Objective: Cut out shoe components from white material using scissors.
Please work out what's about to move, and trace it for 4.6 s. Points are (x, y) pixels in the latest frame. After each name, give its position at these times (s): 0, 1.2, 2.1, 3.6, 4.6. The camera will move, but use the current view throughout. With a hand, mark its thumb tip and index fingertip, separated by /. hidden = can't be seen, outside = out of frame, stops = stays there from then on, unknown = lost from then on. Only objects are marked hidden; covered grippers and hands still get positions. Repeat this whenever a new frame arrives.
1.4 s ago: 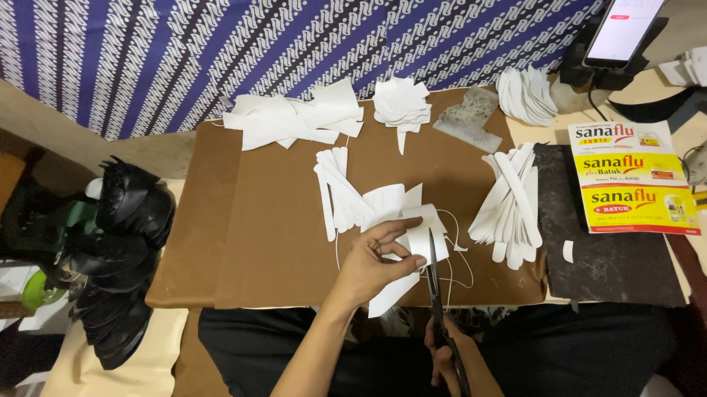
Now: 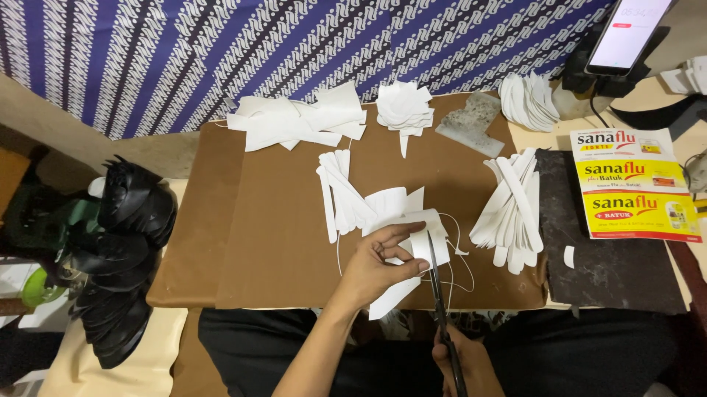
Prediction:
white strip with rounded ends: (424, 239) (423, 250) (425, 259) (429, 274) (434, 291)
right hand: (435, 337)/(436, 353) (432, 339)/(437, 356) (431, 334)/(439, 356) (436, 343)/(424, 329) (441, 334)/(434, 307)

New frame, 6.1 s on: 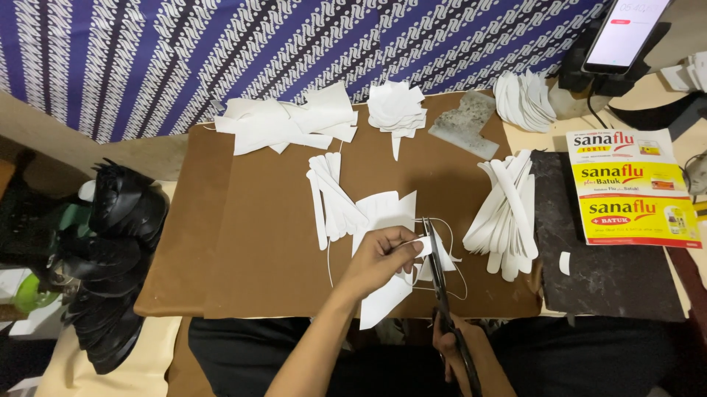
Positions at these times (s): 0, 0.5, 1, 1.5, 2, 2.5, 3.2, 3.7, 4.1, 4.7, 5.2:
white strip with rounded ends: (421, 248) (421, 245) (425, 236) (425, 242) (421, 237) (417, 233) (419, 226) (421, 231) (423, 231) stops
left hand: (420, 245)/(420, 253) (420, 240)/(415, 250) (425, 235)/(422, 228) (429, 245)/(421, 230) (425, 243)/(418, 220) (422, 244)/(421, 217) (426, 252)/(424, 215) (431, 259)/(426, 214) (433, 262)/(426, 209) (436, 270)/(430, 210) (438, 272)/(432, 208)
right hand: (433, 326)/(435, 336) (435, 333)/(441, 345) (439, 321)/(430, 319) (442, 324)/(423, 333) (438, 332)/(425, 331) (426, 328)/(432, 342) (436, 326)/(434, 346) (438, 331)/(436, 341) (458, 348)/(432, 338) (440, 332)/(440, 343) (446, 328)/(442, 338)

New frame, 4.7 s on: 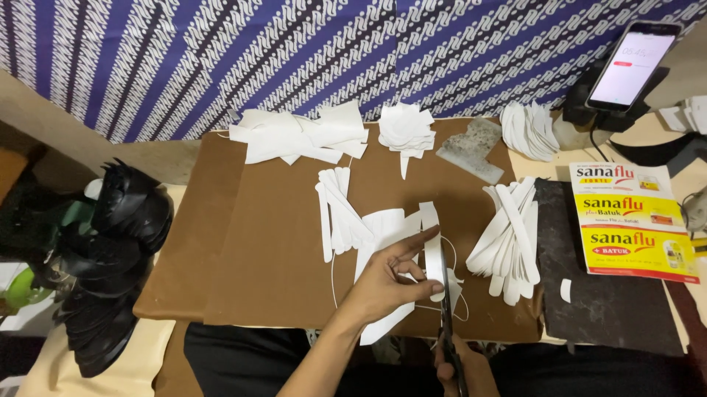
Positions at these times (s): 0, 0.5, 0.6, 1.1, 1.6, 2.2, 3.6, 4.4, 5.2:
white strip with rounded ends: (433, 251) (433, 250) (431, 255) (434, 258) (430, 254) (438, 268) (444, 297) (442, 281) (431, 267)
left hand: (440, 287)/(437, 229) (442, 289)/(438, 226) (440, 284)/(434, 220) (441, 285)/(440, 230) (436, 275)/(431, 215) (443, 277)/(438, 226) (447, 296)/(446, 243) (445, 269)/(436, 279) (433, 263)/(430, 273)
right hand: (439, 351)/(438, 362) (444, 348)/(439, 358) (445, 353)/(442, 361) (442, 335)/(437, 351) (441, 337)/(440, 360) (442, 350)/(431, 352) (442, 348)/(440, 316) (451, 354)/(431, 318) (434, 342)/(434, 358)

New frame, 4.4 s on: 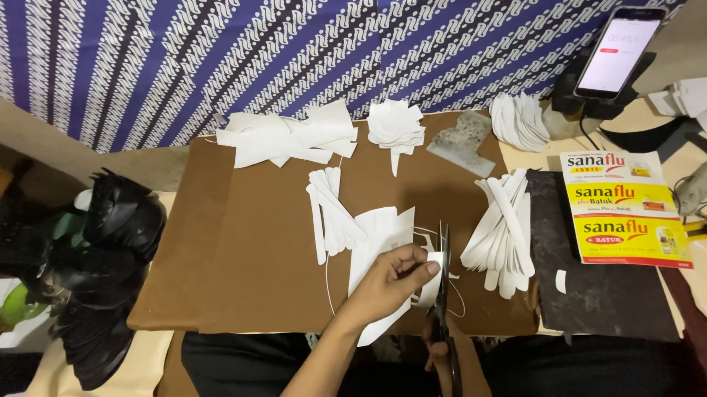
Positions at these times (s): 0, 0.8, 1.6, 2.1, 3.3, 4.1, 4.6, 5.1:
black scissors: (443, 309) (439, 313) (440, 317) (440, 320) (448, 289) (488, 325) (492, 333) (492, 275)
white strip with rounded ends: (432, 276) (422, 262) (403, 270) (396, 270) (413, 289) (341, 208) hidden hidden
white strip with square ends: hidden hidden hidden hidden hidden hidden (396, 258) (427, 306)
left hand: (434, 264)/(426, 274) (423, 258)/(420, 268) (414, 275)/(415, 276) (403, 272)/(406, 275) (404, 245)/(406, 234) (339, 204)/(331, 192) (409, 260)/(394, 276) (427, 320)/(418, 319)
right hand: (445, 348)/(425, 312) (429, 337)/(430, 352) (448, 342)/(435, 349) (458, 364)/(458, 368) (411, 323)/(433, 313) (475, 350)/(483, 329) (475, 357)/(497, 353) (442, 314)/(466, 293)

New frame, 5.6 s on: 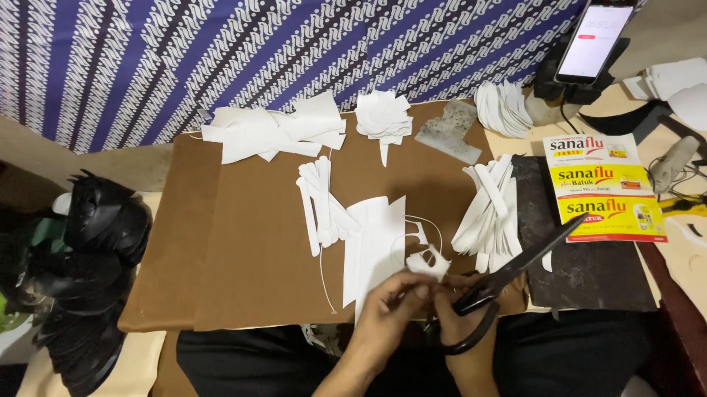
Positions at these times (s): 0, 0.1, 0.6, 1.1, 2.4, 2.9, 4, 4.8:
black scissors: (497, 281) (477, 282) (432, 327) (425, 322) (435, 298) (444, 283) (411, 318) (411, 318)
white strip with square ends: (428, 266) (431, 269) (400, 232) (399, 249) (391, 279) (400, 281) (379, 243) (386, 248)
left hand: (426, 288)/(434, 278) (419, 271)/(428, 257) (397, 245)/(392, 222) (406, 265)/(400, 243) (369, 230)/(355, 197) (402, 278)/(403, 262) (386, 263)/(386, 230) (393, 270)/(392, 239)
right hand: (436, 284)/(439, 292) (425, 286)/(440, 289) (430, 368)/(416, 351) (429, 326)/(426, 357) (410, 331)/(425, 330) (411, 308)/(429, 300) (413, 355)/(403, 355) (410, 333)/(405, 359)

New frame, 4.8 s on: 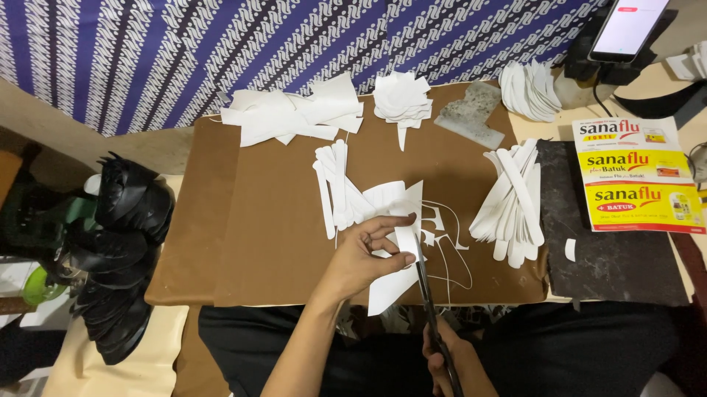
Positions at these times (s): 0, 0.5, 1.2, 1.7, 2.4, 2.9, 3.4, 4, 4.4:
black scissors: (429, 309) (431, 307) (430, 306) (434, 304) (435, 305) (437, 306) (439, 310) (436, 313) (442, 316)
white strip with square ends: (405, 237) (407, 239) (409, 240) (412, 246) (417, 254) (417, 255) (418, 256) (415, 261) (421, 274)
left hand: (412, 260)/(411, 228) (415, 259)/(413, 228) (415, 258)/(414, 225) (419, 265)/(417, 225) (423, 267)/(422, 222) (424, 269)/(420, 221) (422, 262)/(417, 215) (417, 253)/(409, 207) (424, 265)/(420, 217)
right hand: (427, 324)/(421, 349) (421, 337)/(422, 343) (432, 343)/(432, 360) (427, 334)/(436, 353) (433, 335)/(430, 352) (431, 341)/(438, 351) (429, 335)/(428, 344) (429, 343)/(435, 355) (438, 338)/(425, 313)

